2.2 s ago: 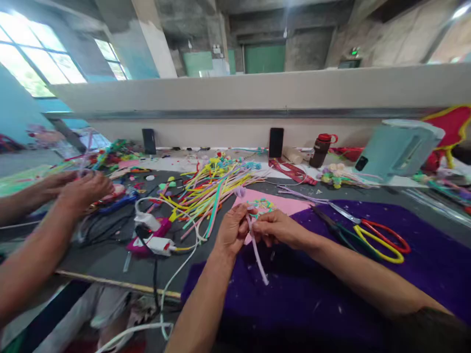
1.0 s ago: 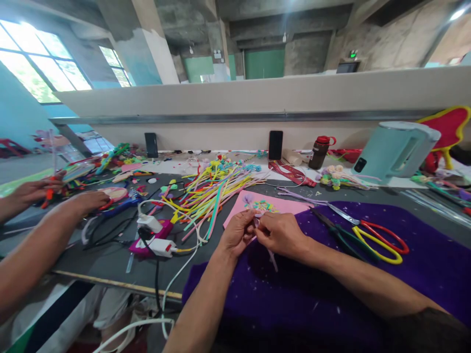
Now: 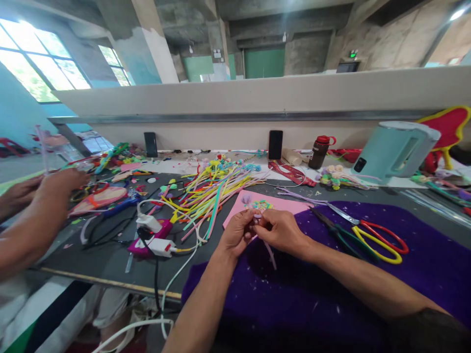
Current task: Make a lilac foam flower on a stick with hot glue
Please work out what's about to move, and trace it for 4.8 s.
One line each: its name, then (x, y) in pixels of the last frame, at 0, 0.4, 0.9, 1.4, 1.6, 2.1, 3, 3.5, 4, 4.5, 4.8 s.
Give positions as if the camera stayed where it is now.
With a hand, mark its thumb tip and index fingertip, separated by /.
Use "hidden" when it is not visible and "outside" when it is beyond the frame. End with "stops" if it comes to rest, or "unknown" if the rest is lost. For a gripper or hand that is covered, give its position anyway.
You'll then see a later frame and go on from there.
lilac flower on a stick: (258, 226) (259, 239) (259, 241) (261, 243) (261, 243) (261, 242) (257, 251) (261, 245) (256, 240) (252, 243) (252, 243)
blue hot glue gun: hidden hidden hidden (287, 244) (287, 244) (287, 244) (287, 244) (287, 244) (288, 238) (308, 219) (306, 221)
left hand: (256, 211)/(261, 215) (256, 210)/(257, 215) (258, 210)/(259, 216) (256, 210)/(261, 212) (258, 210)/(261, 218) (259, 211)/(262, 221) (262, 214)/(263, 224) (265, 215)/(264, 224) (259, 212)/(258, 222) (260, 214)/(257, 221) (260, 215)/(257, 223)
right hand: (258, 227)/(264, 233) (259, 216)/(259, 214) (259, 218)/(258, 215) (267, 208)/(265, 211) (263, 212)/(262, 213) (264, 214)/(262, 216) (264, 215)/(264, 218) (287, 229)/(286, 228) (299, 248)/(297, 239) (314, 228)/(299, 225) (311, 229)/(298, 227)

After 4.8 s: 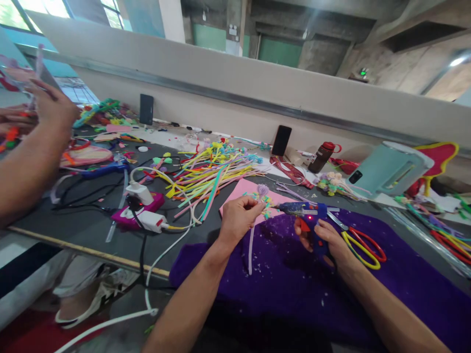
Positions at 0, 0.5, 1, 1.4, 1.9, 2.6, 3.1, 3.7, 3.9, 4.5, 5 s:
lilac flower on a stick: (252, 230) (263, 243) (264, 246) (264, 247) (264, 248) (264, 246) (263, 246) (263, 245) (263, 246) (254, 249) (255, 251)
blue hot glue gun: (311, 218) (318, 221) (315, 229) (314, 228) (313, 228) (309, 230) (308, 229) (308, 229) (308, 229) (278, 237) (286, 240)
left hand: (265, 205)/(260, 212) (272, 207)/(266, 217) (276, 211)/(269, 221) (277, 214)/(270, 223) (278, 214)/(271, 224) (277, 214)/(270, 223) (278, 215)/(270, 223) (278, 216)/(270, 224) (277, 215)/(270, 224) (275, 213)/(269, 223) (279, 216)/(272, 226)
right hand: (315, 226)/(299, 223) (310, 239)/(302, 238) (308, 248)/(302, 249) (306, 246)/(300, 245) (304, 243)/(301, 245) (301, 244)/(302, 250) (300, 244)/(301, 248) (300, 244)/(300, 247) (302, 246)/(302, 251) (290, 246)/(286, 233) (281, 223)/(279, 222)

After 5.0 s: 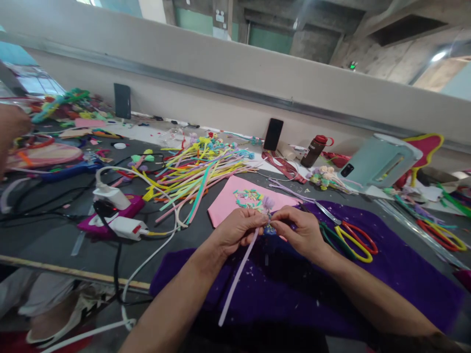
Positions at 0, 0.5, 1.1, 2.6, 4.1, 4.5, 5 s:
lilac flower on a stick: (246, 257) (241, 250) (236, 255) (237, 257) (240, 244) (242, 244) (257, 233)
left hand: (270, 217)/(264, 228) (270, 222)/(269, 232) (274, 228)/(270, 239) (272, 231)/(271, 240) (270, 220)/(267, 233) (270, 217)/(270, 228) (264, 207)/(266, 214)
right hand: (273, 224)/(271, 223) (293, 201)/(289, 203) (287, 212)/(283, 214) (287, 217)/(281, 222) (291, 224)/(281, 198) (292, 218)/(282, 193) (275, 224)/(270, 226)

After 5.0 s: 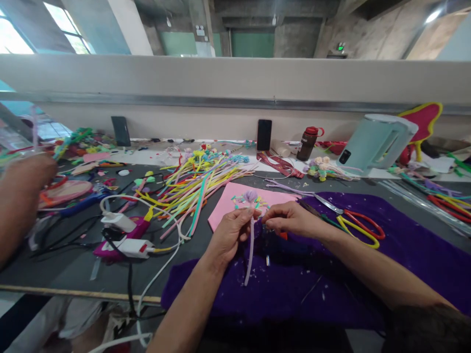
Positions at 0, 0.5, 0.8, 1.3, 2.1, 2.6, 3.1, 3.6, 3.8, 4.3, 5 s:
lilac flower on a stick: (252, 237) (262, 242) (236, 236) (237, 239) (239, 245) (243, 250) (248, 253) (248, 250) stops
blue hot glue gun: (275, 241) (275, 241) (275, 241) (273, 238) (289, 214) (293, 222) (293, 227) (291, 224) (291, 224) (287, 225) (283, 229)
left hand: (254, 211)/(259, 217) (264, 217)/(266, 221) (237, 204)/(242, 207) (240, 206)/(246, 209) (245, 209)/(249, 214) (251, 212)/(251, 224) (256, 216)/(256, 226) (257, 216)/(255, 227) (257, 216)/(255, 227) stops
right hand: (267, 225)/(264, 228) (259, 227)/(263, 238) (272, 214)/(273, 218) (283, 254)/(281, 237) (296, 224)/(278, 223) (298, 234)/(281, 231) (294, 243)/(286, 241) (295, 242)/(293, 244) (295, 242)/(294, 245) (291, 242)/(299, 249) (290, 247)/(296, 252)

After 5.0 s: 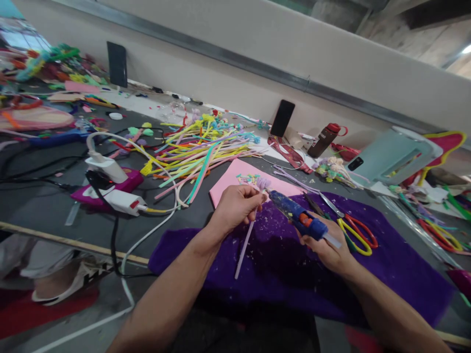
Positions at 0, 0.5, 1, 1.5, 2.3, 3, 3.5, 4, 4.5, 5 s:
lilac flower on a stick: (250, 228) (252, 228) (251, 228) (238, 218) (233, 209) (234, 208) (236, 219) (247, 223) stops
blue hot glue gun: (300, 218) (301, 217) (299, 218) (281, 217) (275, 226) stops
left hand: (266, 196)/(262, 207) (266, 196)/(262, 207) (266, 197)/(262, 208) (252, 181)/(250, 189) (242, 175)/(242, 181) (241, 175)/(240, 185) (251, 180)/(251, 188) (262, 190)/(258, 199) (265, 190)/(257, 201) (258, 184)/(254, 196)
right hand: (302, 236)/(304, 242) (302, 235)/(305, 243) (301, 236)/(303, 243) (288, 232)/(287, 217) (278, 201)/(273, 202) (242, 183)/(243, 183) (263, 189)/(261, 188) (265, 195)/(264, 191) (262, 197)/(263, 194) (269, 183)/(264, 188)

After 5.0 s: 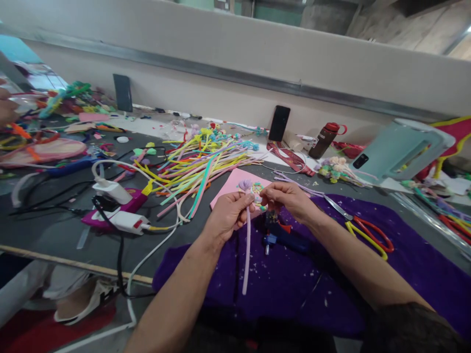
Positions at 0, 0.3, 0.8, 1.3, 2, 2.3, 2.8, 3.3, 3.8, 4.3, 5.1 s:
lilac flower on a stick: (249, 235) (249, 237) (250, 236) (252, 236) (249, 242) (250, 242) (249, 243) (247, 244) (234, 243) (230, 248) (229, 247)
left hand: (256, 195)/(253, 207) (257, 196)/(253, 208) (260, 197)/(256, 209) (260, 197)/(257, 208) (264, 204)/(259, 212) (264, 204)/(258, 213) (264, 205)/(258, 212) (262, 203)/(257, 214) (265, 211)/(263, 221) (265, 216)/(261, 227) (265, 217)/(259, 228)
right hand: (266, 193)/(262, 198) (262, 201)/(263, 205) (261, 205)/(257, 197) (262, 196)/(264, 197) (265, 203)/(264, 207) (266, 202)/(268, 206) (265, 203)/(265, 208) (265, 206)/(262, 207) (278, 198)/(276, 199) (274, 204)/(271, 204) (273, 205)/(269, 207)

